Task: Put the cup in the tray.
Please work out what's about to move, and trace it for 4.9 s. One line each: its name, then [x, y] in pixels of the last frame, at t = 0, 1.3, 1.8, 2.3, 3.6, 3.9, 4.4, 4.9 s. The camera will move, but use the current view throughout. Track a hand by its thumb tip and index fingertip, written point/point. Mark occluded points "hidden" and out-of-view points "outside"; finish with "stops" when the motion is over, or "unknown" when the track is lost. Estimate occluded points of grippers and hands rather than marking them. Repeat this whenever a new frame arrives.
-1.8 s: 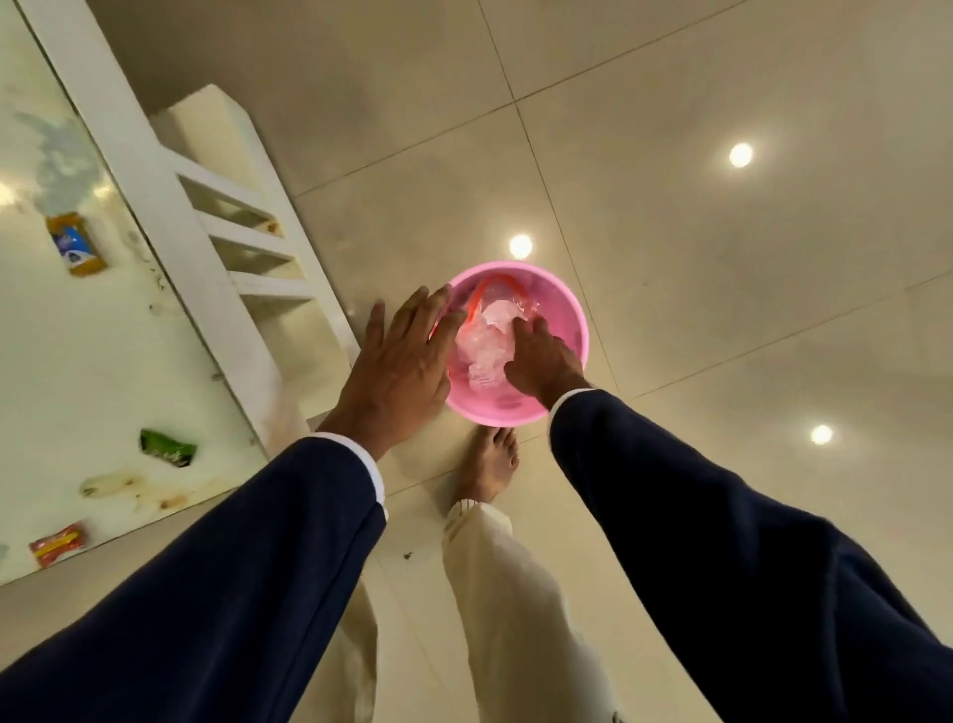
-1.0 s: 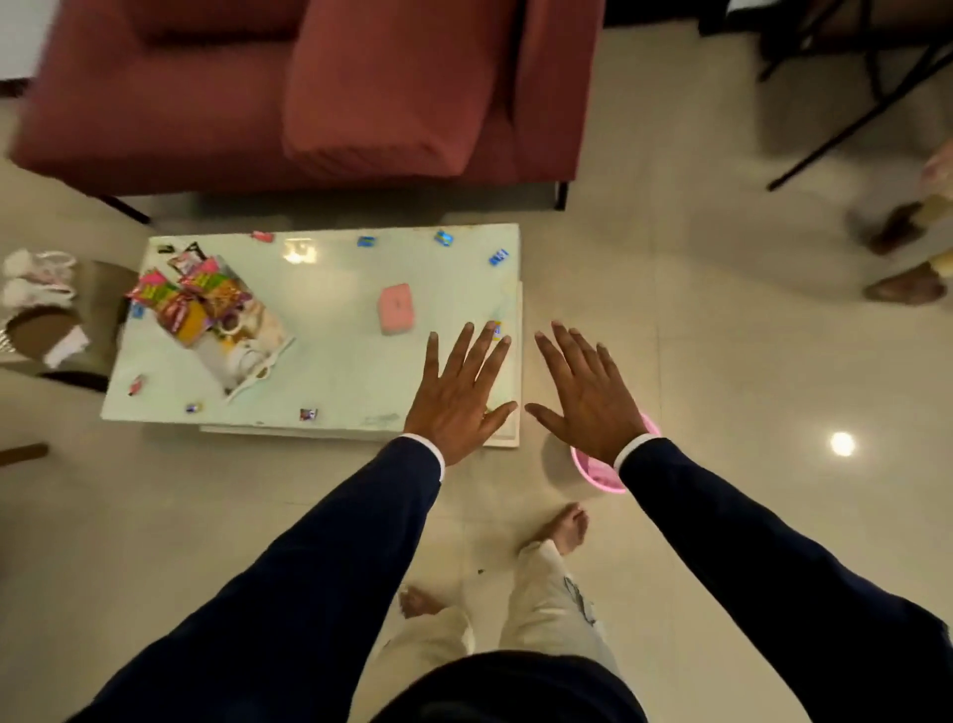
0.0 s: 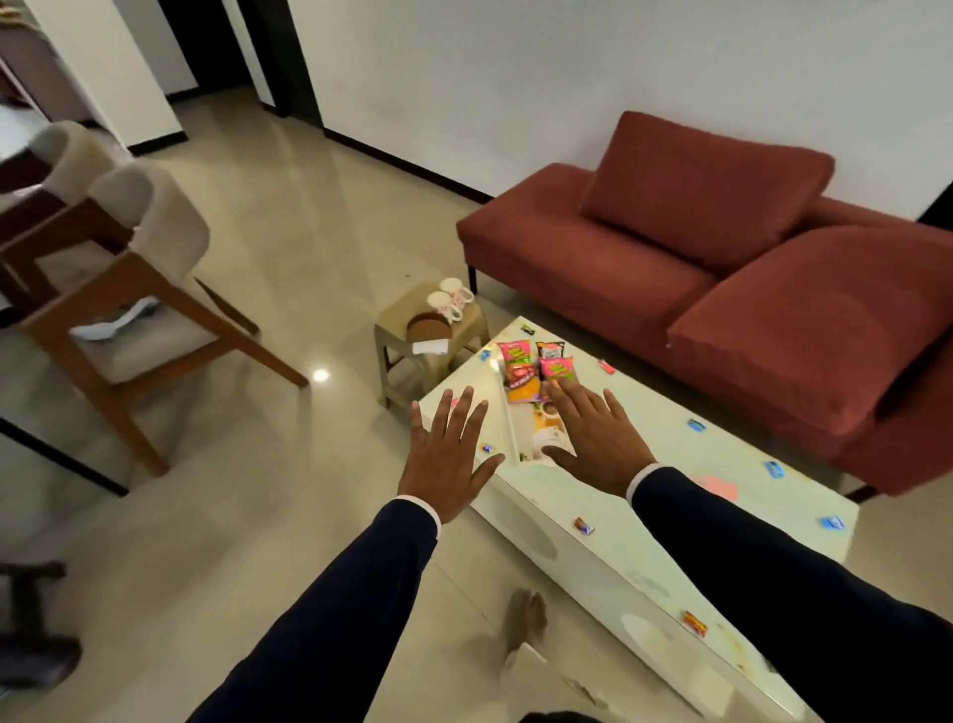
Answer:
white floral mug: [454, 291] [454, 291] [454, 291] [490, 279] [518, 385] [561, 406] [559, 402] [558, 398]
white floral mug: [442, 304] [442, 304] [442, 304] [445, 304] [486, 338] [509, 375] [529, 411] [534, 405]
left hand: [498, 454]/[478, 408] [419, 289]/[419, 278] [438, 302]/[431, 289] [440, 303]/[443, 290] [480, 335]/[489, 324] [508, 379]/[517, 363] [526, 414]/[539, 396] [530, 409]/[541, 385]
right hand: [540, 449]/[548, 385] [459, 281]/[467, 263] [456, 295]/[440, 280] [480, 278]/[497, 272] [509, 371]/[532, 382] [549, 399]/[577, 397] [558, 409]/[565, 385] [553, 402]/[565, 381]

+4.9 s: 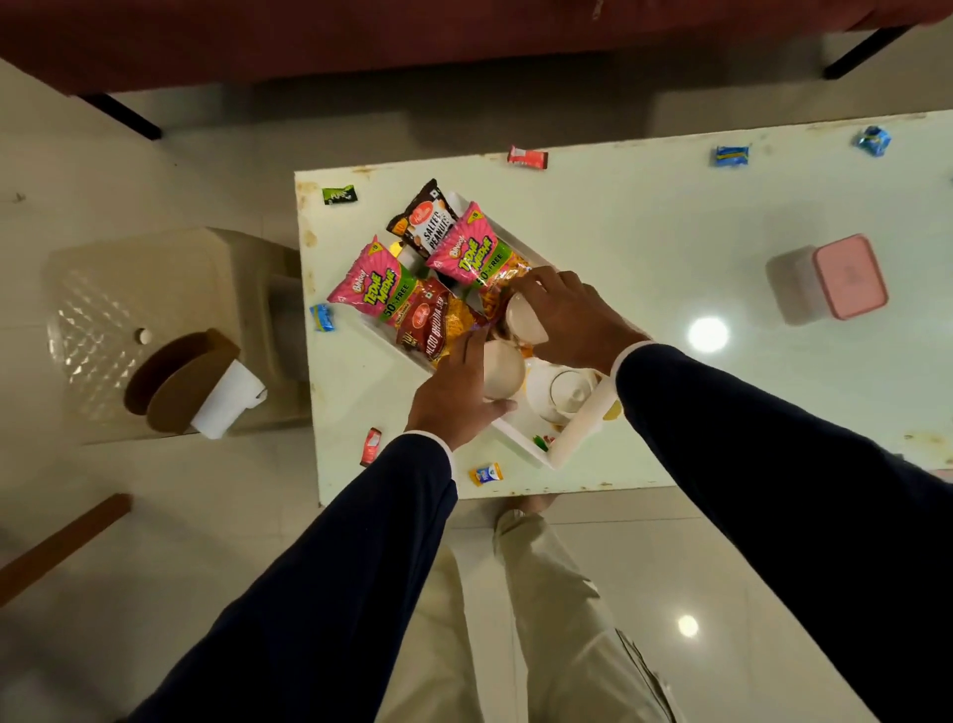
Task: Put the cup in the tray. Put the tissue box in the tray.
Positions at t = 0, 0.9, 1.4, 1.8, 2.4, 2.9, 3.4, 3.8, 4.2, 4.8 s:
brown tissue holder: [182, 382] [174, 372] [101, 545] [135, 558] [130, 531] [340, 604] hidden hidden hidden [677, 434]
white tissues: [229, 400] [218, 401] [205, 379] [200, 380] [210, 378] [163, 422] hidden hidden hidden [699, 387]
left hand: [514, 401]/[484, 329] [163, 401]/[146, 376] [92, 568]/[90, 566] [128, 580]/[121, 579] [116, 552]/[89, 528] [244, 701]/[263, 509] unknown
right hand: [537, 351]/[518, 286] [239, 426]/[231, 406] [231, 426]/[173, 385] [215, 414]/[178, 388] [195, 354]/[208, 356] unknown

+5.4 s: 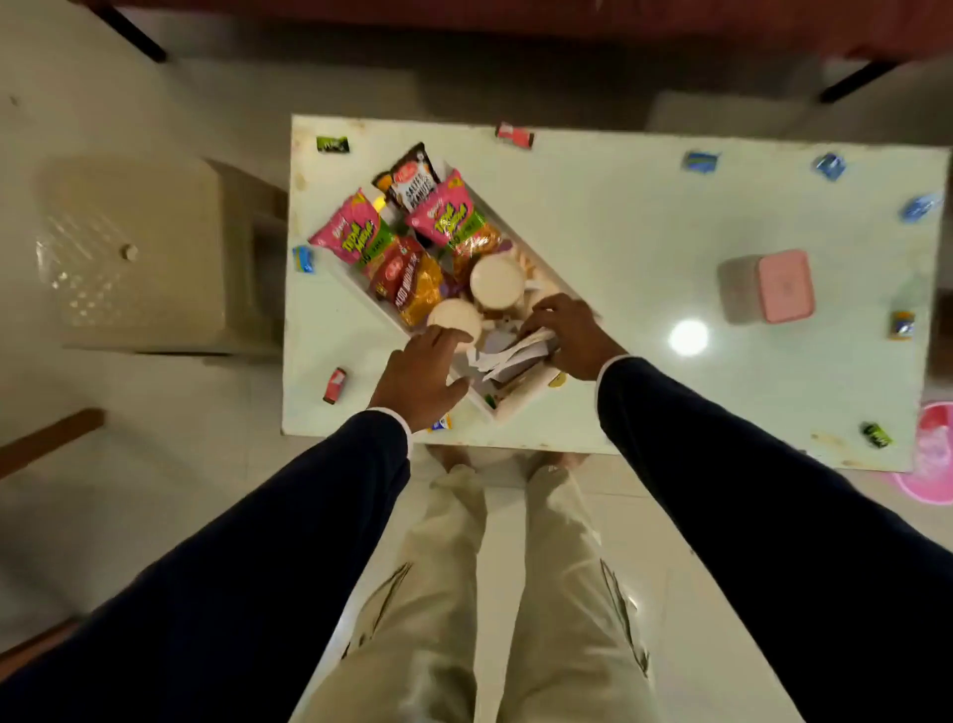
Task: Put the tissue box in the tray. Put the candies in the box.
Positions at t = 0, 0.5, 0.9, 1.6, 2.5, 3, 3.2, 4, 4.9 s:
brown tissue holder: [509, 361] [629, 305] stops
white tissues: [511, 355] [649, 305] stops
white serving tray: [465, 294] [465, 294] [465, 294] [472, 293] [546, 285] stops
clear plastic box: [771, 289] [771, 289] [771, 289] [771, 289] [771, 289] [771, 289] [771, 289] [798, 292] outside
pink lid: [786, 285] [786, 285] [786, 285] [786, 285] [786, 285] [786, 285] [786, 285] [813, 286] outside
left hand: [466, 379]/[465, 341] [467, 340]/[461, 320] [369, 221]/[364, 194] [392, 205]/[381, 202] [445, 280]/[429, 270] [470, 293]/[442, 248] [553, 320]/[562, 282] [750, 358]/[769, 337] outside
right hand: [551, 363]/[526, 333] [572, 358]/[567, 315] [562, 358]/[575, 363] [558, 354]/[564, 359] [672, 283]/[667, 286] [682, 296]/[695, 286] [702, 333]/[706, 318] [794, 327]/[832, 280] outside

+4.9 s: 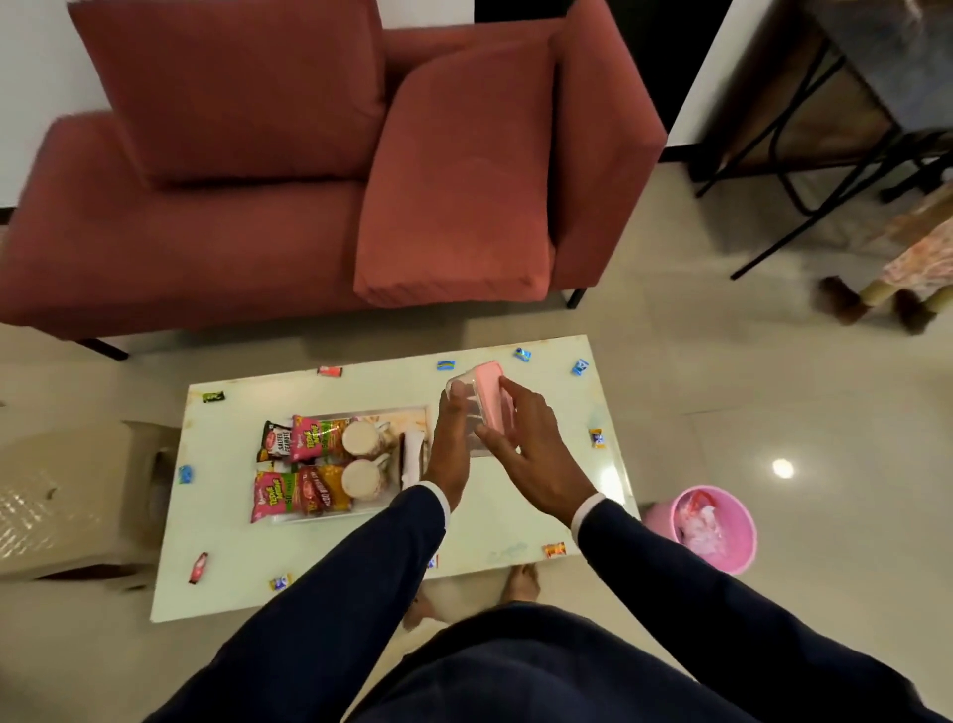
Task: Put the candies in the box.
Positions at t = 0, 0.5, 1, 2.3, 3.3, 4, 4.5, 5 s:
clear plastic box: [471, 408] [474, 430] [484, 441] [488, 454] stops
pink lid: [491, 400] [531, 425] [549, 459] [546, 447] stops
yellow and blue candy: [280, 581] [280, 581] [280, 581] [280, 581] [280, 581] [260, 559] [326, 537] [525, 465]
red candy: [198, 568] [198, 568] [198, 568] [198, 568] [198, 568] [212, 557] [290, 561] [479, 468]
left hand: [456, 380]/[487, 381] [435, 394]/[488, 408] [482, 428]/[484, 431] [487, 456]/[464, 447] [192, 626]/[195, 610] [211, 566]/[200, 544] [283, 554]/[283, 545] [479, 466]/[482, 459]
right hand: [483, 424]/[503, 380] [551, 412]/[531, 421] [567, 462]/[561, 457] [536, 474]/[534, 449] [273, 596]/[273, 571] [248, 554]/[257, 555] [319, 534]/[318, 530] [522, 473]/[527, 470]

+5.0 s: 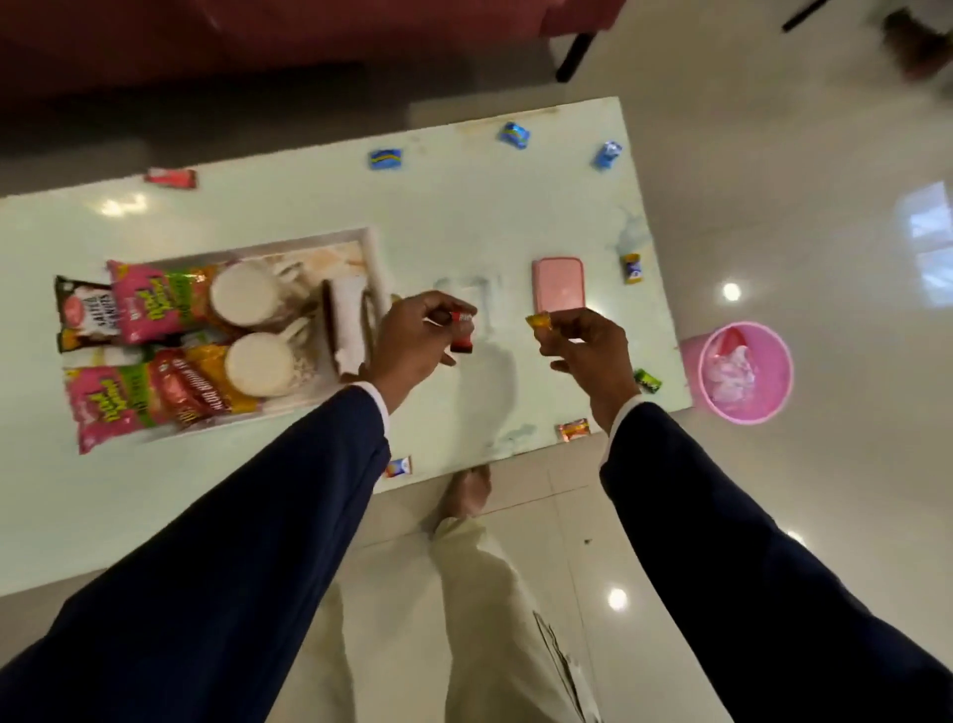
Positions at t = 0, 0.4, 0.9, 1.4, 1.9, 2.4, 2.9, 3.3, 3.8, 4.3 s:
yellow and blue candy: [539, 321] [512, 302] [499, 308] [486, 314] stops
red candy: [462, 331] [477, 310] [468, 313] stops
blue candy: outside outside outside outside outside outside [115, 342] [423, 318] [464, 289] [464, 289]
green and black candy: outside outside outside outside outside outside [168, 341] [479, 319] [479, 294] [479, 294]
left hand: [463, 329]/[469, 317] [485, 306]/[462, 297] [365, 342]/[379, 333] outside outside outside [99, 361]/[71, 355] [416, 330]/[406, 323] [439, 331]/[439, 321] [402, 496]/[389, 446]
right hand: [539, 335]/[545, 328] [518, 315]/[526, 303] [478, 319]/[476, 315] [41, 324]/[18, 323] outside outside [115, 352]/[122, 342] [472, 314]/[470, 309] [526, 324]/[519, 313] [559, 465]/[566, 424]

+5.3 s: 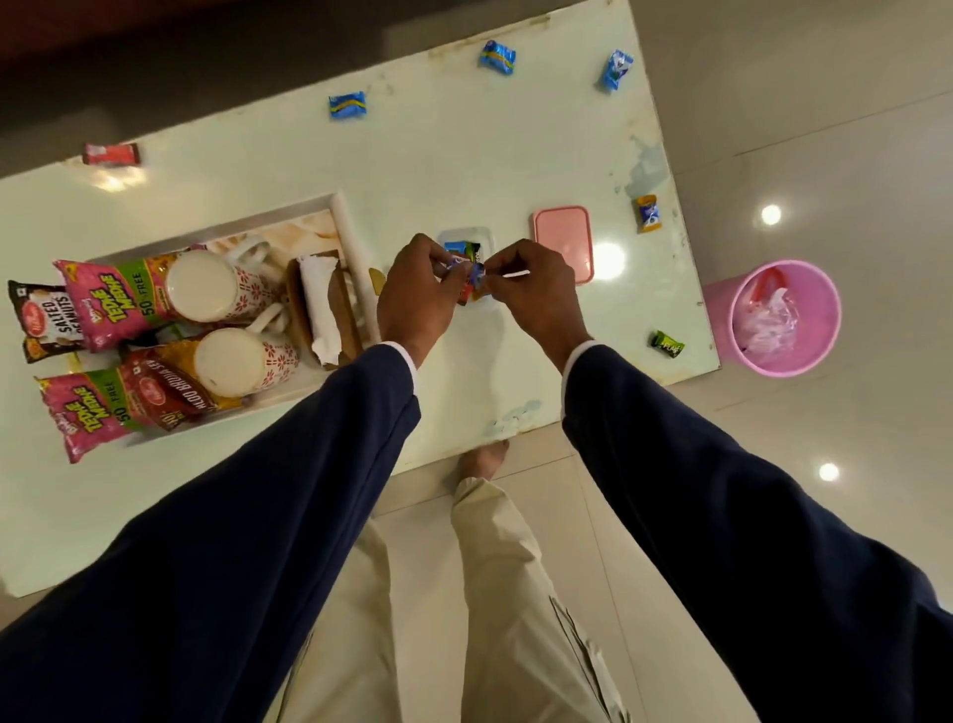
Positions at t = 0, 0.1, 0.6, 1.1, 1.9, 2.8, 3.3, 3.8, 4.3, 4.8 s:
green and black candy: [666, 343] [666, 343] [667, 346] [643, 348] [572, 299] [466, 274] stops
yellow and blue candy: [646, 213] [646, 213] [646, 213] [646, 213] [507, 263] hidden hidden hidden hidden hidden
red candy: [110, 154] [110, 154] [110, 154] [110, 154] [110, 154] [110, 154] [110, 154] [121, 151] [156, 159] [425, 253]
blue candy: [347, 106] [347, 106] [347, 106] [347, 106] [347, 106] [347, 106] [347, 106] [363, 151] [394, 163] [512, 243]
left hand: [463, 260]/[444, 260] [454, 262]/[439, 262] [517, 335]/[527, 330] [626, 257]/[654, 233] [516, 264]/[517, 257] [171, 216]/[189, 205] [79, 198]/[91, 184] [115, 184]/[100, 136] [138, 157]/[131, 154] [426, 259]/[417, 251]
right hand: [489, 280]/[493, 273] [510, 286]/[509, 278] [658, 353]/[670, 330] [647, 344]/[648, 338] [571, 296]/[587, 292] [361, 159]/[352, 147] [359, 159]/[360, 157] [364, 156]/[354, 139] [389, 169]/[379, 165] [516, 256]/[520, 248]

